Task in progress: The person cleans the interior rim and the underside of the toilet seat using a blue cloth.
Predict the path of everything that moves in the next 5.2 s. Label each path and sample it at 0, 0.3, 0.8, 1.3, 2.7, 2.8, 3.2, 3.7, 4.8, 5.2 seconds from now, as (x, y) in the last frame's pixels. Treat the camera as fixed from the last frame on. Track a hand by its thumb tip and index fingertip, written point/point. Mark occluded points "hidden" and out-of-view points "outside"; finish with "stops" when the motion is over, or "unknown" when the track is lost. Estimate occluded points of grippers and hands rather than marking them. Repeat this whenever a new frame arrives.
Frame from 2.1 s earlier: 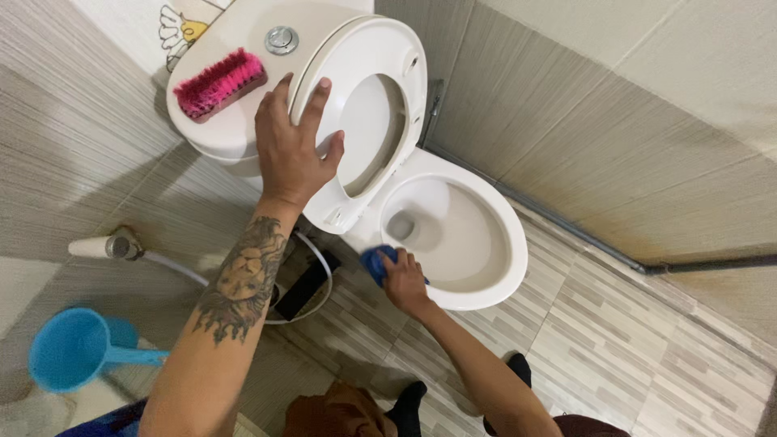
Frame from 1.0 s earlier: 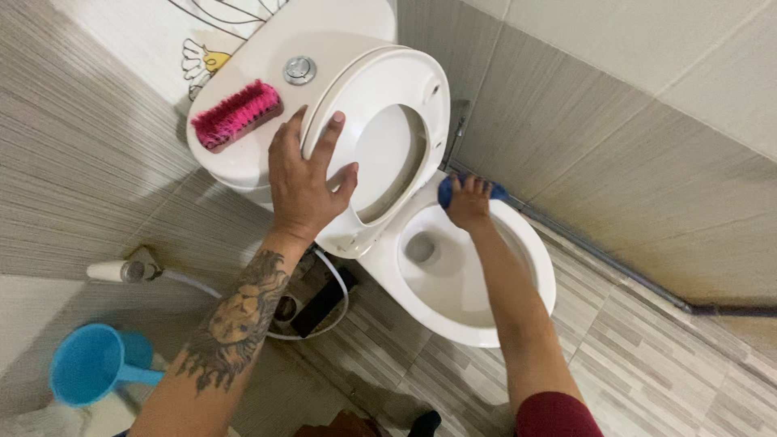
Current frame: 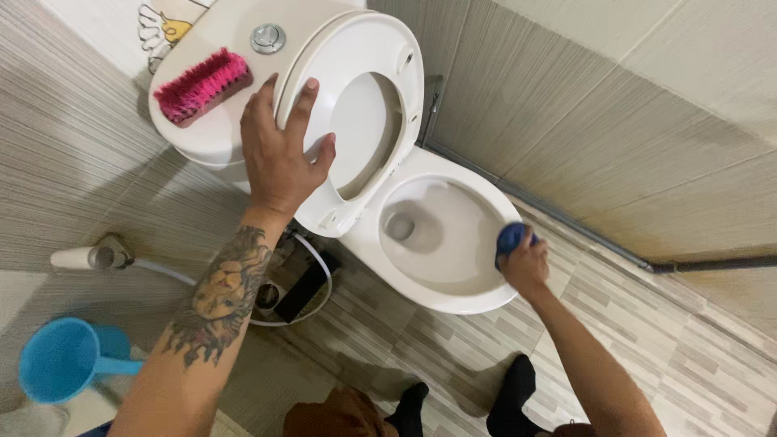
blue cloth: (511, 240) (472, 181) (461, 175) (506, 260) (493, 286) (499, 269) (488, 204) (438, 175) (513, 257) (507, 269)
left hand: (330, 136)/(312, 81) (331, 138)/(314, 83) (329, 139)/(311, 84) (331, 138)/(314, 82) (334, 130)/(319, 81) (334, 131)/(317, 80) (332, 136)/(314, 80) (332, 139)/(317, 83) (340, 144)/(325, 90) (341, 138)/(325, 80)
right hand: (499, 257)/(532, 227) (464, 191)/(475, 162) (458, 191)/(461, 157) (487, 279)/(518, 249) (478, 297)/(505, 270) (490, 275)/(522, 252) (485, 210)/(503, 183) (441, 186)/(440, 158) (503, 262)/(539, 246) (489, 272)/(533, 259)

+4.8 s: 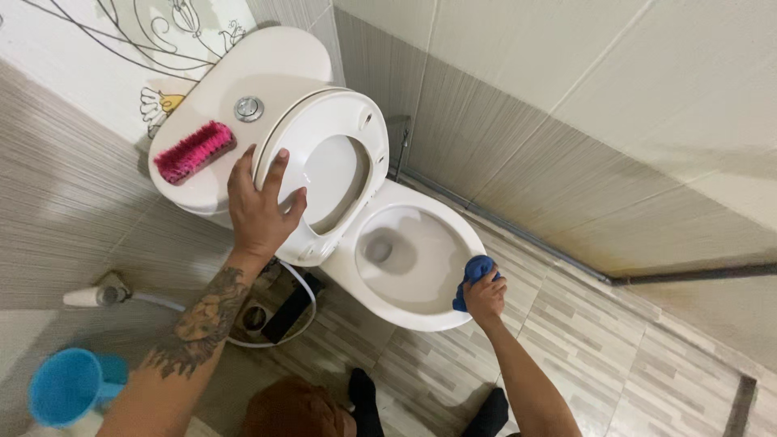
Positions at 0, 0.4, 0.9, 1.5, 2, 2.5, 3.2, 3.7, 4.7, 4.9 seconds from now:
blue cloth: (476, 277) (469, 288) (353, 285) (391, 309) (378, 307) (468, 306) (476, 295) (482, 269) (429, 200) (418, 196)
right hand: (467, 282)/(498, 265) (454, 292)/(491, 278) (348, 297)/(367, 272) (388, 321)/(396, 303) (374, 326)/(380, 296) (464, 301)/(493, 295) (455, 302)/(492, 290) (467, 283)/(493, 259) (415, 199)/(432, 183) (402, 191)/(420, 178)

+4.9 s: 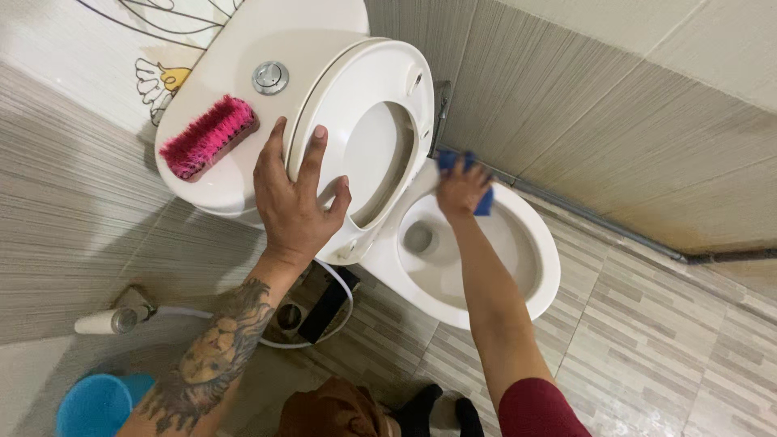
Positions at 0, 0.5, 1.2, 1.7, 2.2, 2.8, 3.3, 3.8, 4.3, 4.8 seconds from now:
blue cloth: (461, 176) (494, 185) (513, 317) (397, 280) (407, 289) (435, 298) (407, 210) (409, 235) (405, 241) (439, 194)
right hand: (444, 172)/(464, 155) (480, 190)/(502, 174) (503, 327)/(522, 310) (377, 280)/(390, 256) (391, 301)/(405, 269) (417, 303)/(434, 280) (401, 209)/(421, 208) (381, 231)/(401, 225) (385, 238)/(401, 232) (431, 199)/(437, 179)

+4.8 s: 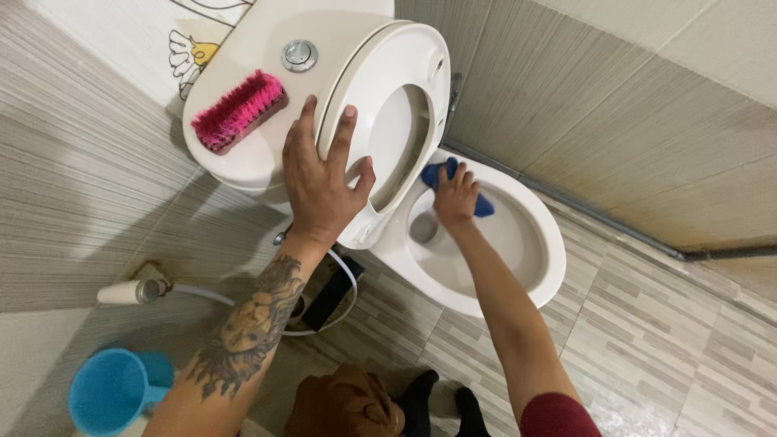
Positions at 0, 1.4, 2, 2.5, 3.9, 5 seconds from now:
blue cloth: (449, 181) (558, 282) (519, 191) (517, 190) (472, 303) (528, 287)
left hand: (366, 159)/(350, 108) (365, 155)/(347, 105) (363, 156)/(348, 106) (363, 156)/(344, 108) (342, 220)/(368, 187) (349, 206)/(371, 189)
right hand: (441, 186)/(447, 166) (549, 272)/(559, 263) (498, 197)/(513, 176) (505, 206)/(515, 178) (452, 321)/(452, 290) (505, 305)/(509, 279)

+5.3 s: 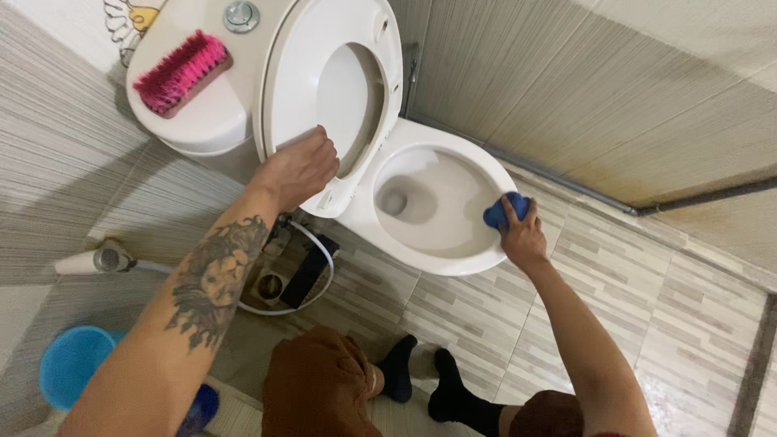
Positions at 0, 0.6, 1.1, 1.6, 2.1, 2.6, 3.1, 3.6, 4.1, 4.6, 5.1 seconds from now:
blue cloth: (506, 210) (476, 151) (479, 158) (483, 248) (369, 203) (470, 256) (495, 181) (432, 136) (491, 166) (488, 242) (376, 229)
right hand: (498, 227)/(504, 197) (472, 163)/(475, 130) (473, 167)/(472, 138) (462, 267)/(478, 240) (362, 205)/(382, 203) (459, 279)/(466, 244) (490, 198)/(509, 165) (424, 151)/(421, 121) (490, 187)/(504, 147) (474, 257)/(495, 231) (368, 242)/(389, 215)

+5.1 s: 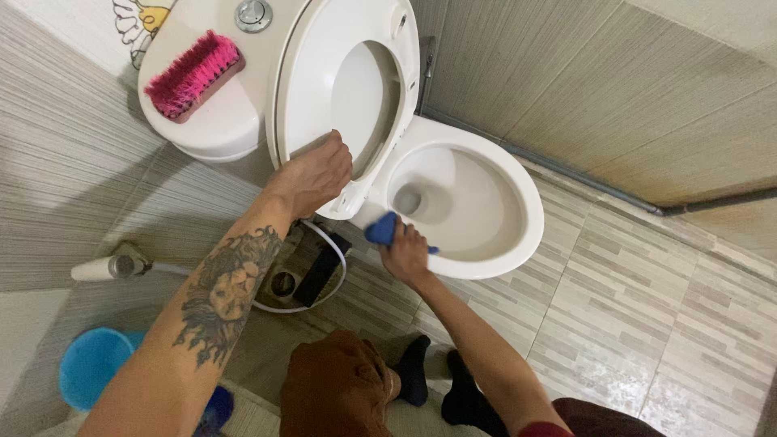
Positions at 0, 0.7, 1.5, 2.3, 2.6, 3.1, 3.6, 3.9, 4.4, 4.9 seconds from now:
blue cloth: (388, 232) (503, 256) (458, 133) (409, 167) (376, 200) (403, 282) (508, 241) (517, 207) (490, 156) (507, 236)
left hand: (320, 187)/(327, 160) (317, 184)/(329, 157) (327, 184)/(328, 161) (324, 190)/(326, 164) (324, 186)/(335, 157) (317, 184)/(341, 154) (309, 188)/(342, 159) (321, 186)/(341, 153) (327, 189)/(334, 161) (322, 189)/(330, 159)
right hand: (381, 246)/(402, 218) (489, 277)/(505, 241) (434, 142)/(457, 113) (386, 178)/(408, 151) (375, 217)/(387, 192) (411, 283)/(408, 270) (504, 254)/(518, 230) (508, 225)/(527, 194) (472, 168)/(489, 133) (503, 247)/(517, 222)

